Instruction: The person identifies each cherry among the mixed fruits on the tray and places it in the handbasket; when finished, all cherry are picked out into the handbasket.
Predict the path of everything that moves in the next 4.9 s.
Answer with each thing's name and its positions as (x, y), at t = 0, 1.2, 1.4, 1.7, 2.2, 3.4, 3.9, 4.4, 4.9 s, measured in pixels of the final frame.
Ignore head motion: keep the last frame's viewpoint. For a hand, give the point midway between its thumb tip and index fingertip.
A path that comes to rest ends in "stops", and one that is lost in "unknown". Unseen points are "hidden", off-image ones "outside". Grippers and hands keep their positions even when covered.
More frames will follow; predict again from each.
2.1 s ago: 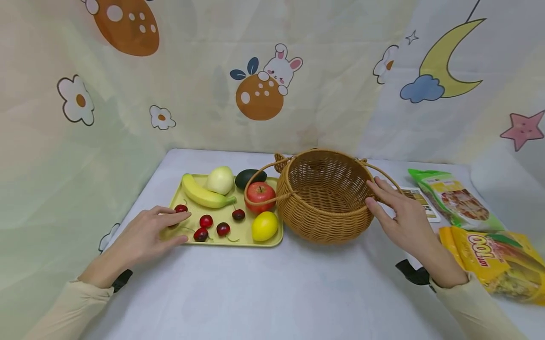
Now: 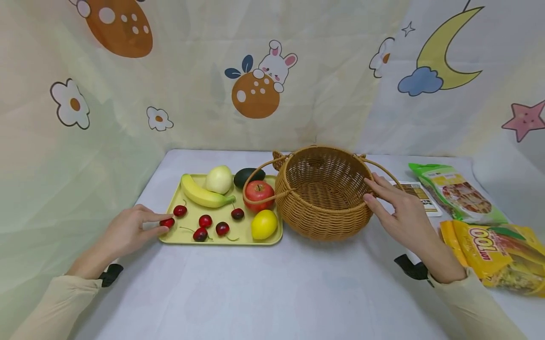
bright red cherry: (168, 223) (278, 178) (294, 176) (318, 172) (340, 170) (348, 180) (349, 180) (334, 195) (334, 195)
left hand: (169, 226) (281, 182) (298, 179) (322, 176) (345, 172) (352, 181) (352, 181) (352, 182) (358, 178)

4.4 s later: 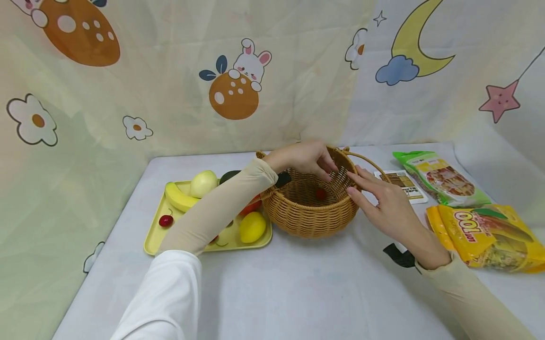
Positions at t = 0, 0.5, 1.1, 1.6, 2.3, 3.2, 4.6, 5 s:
dark red cherry: (166, 221) (166, 221) (166, 221) (166, 221) (166, 221) (164, 222) (159, 215) (173, 203)
left hand: (336, 177) (342, 173) (334, 145) (258, 176) (180, 220) (169, 220) (163, 216) (177, 205)

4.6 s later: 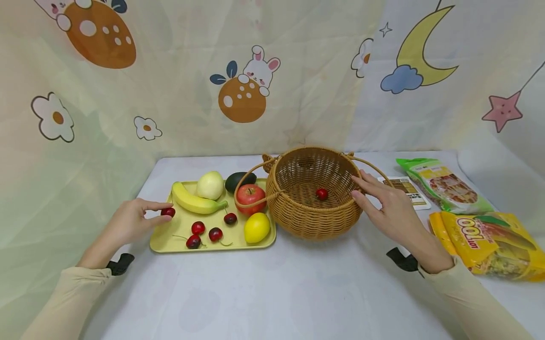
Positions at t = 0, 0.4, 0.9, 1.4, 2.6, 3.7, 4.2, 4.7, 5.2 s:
dark red cherry: (168, 212) (182, 201) (233, 186) (275, 171) (334, 169) hidden hidden hidden hidden
left hand: (171, 214) (185, 203) (237, 190) (282, 174) (339, 172) (338, 181) (338, 182) (339, 170) (326, 158)

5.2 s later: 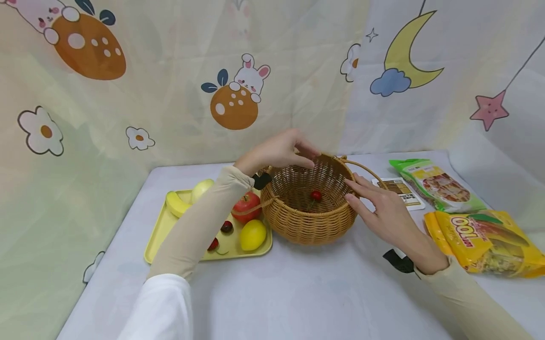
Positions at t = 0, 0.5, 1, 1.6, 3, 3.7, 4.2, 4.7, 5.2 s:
very dark red cherry: (188, 252) (188, 252) (188, 252) (188, 252) (188, 251) (180, 251) (171, 241) (210, 209) (243, 187)
left hand: (319, 162) (264, 171) (198, 208) (183, 248) (191, 253) (184, 254) (176, 245) (213, 214) (245, 189)

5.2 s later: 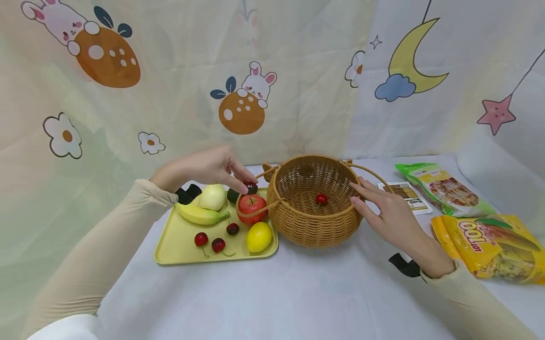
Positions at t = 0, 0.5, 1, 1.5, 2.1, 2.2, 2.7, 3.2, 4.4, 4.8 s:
very dark red cherry: (250, 188) (289, 179) (318, 182) (328, 185) (332, 194) (332, 194) (329, 212) stops
left hand: (252, 190) (293, 180) (324, 184) (332, 186) (336, 194) (336, 195) (333, 195) (334, 193) (280, 169) (234, 200)

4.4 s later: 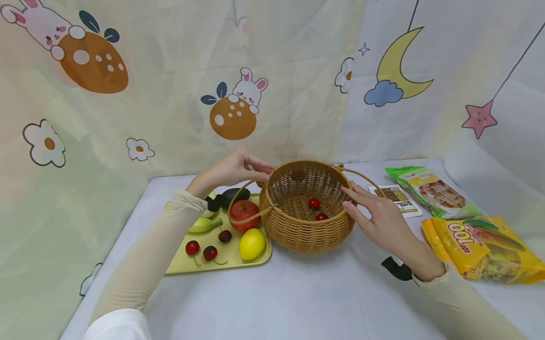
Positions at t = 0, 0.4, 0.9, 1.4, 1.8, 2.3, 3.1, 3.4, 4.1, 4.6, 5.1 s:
bright red cherry: (192, 247) (192, 247) (192, 247) (192, 247) (192, 248) (192, 248) (191, 247) (188, 236) (236, 189) (279, 179) (310, 179)
left hand: (272, 174) (226, 206) (186, 249) (193, 249) (195, 250) (194, 250) (192, 249) (189, 240) (237, 191) (282, 179) (314, 180)

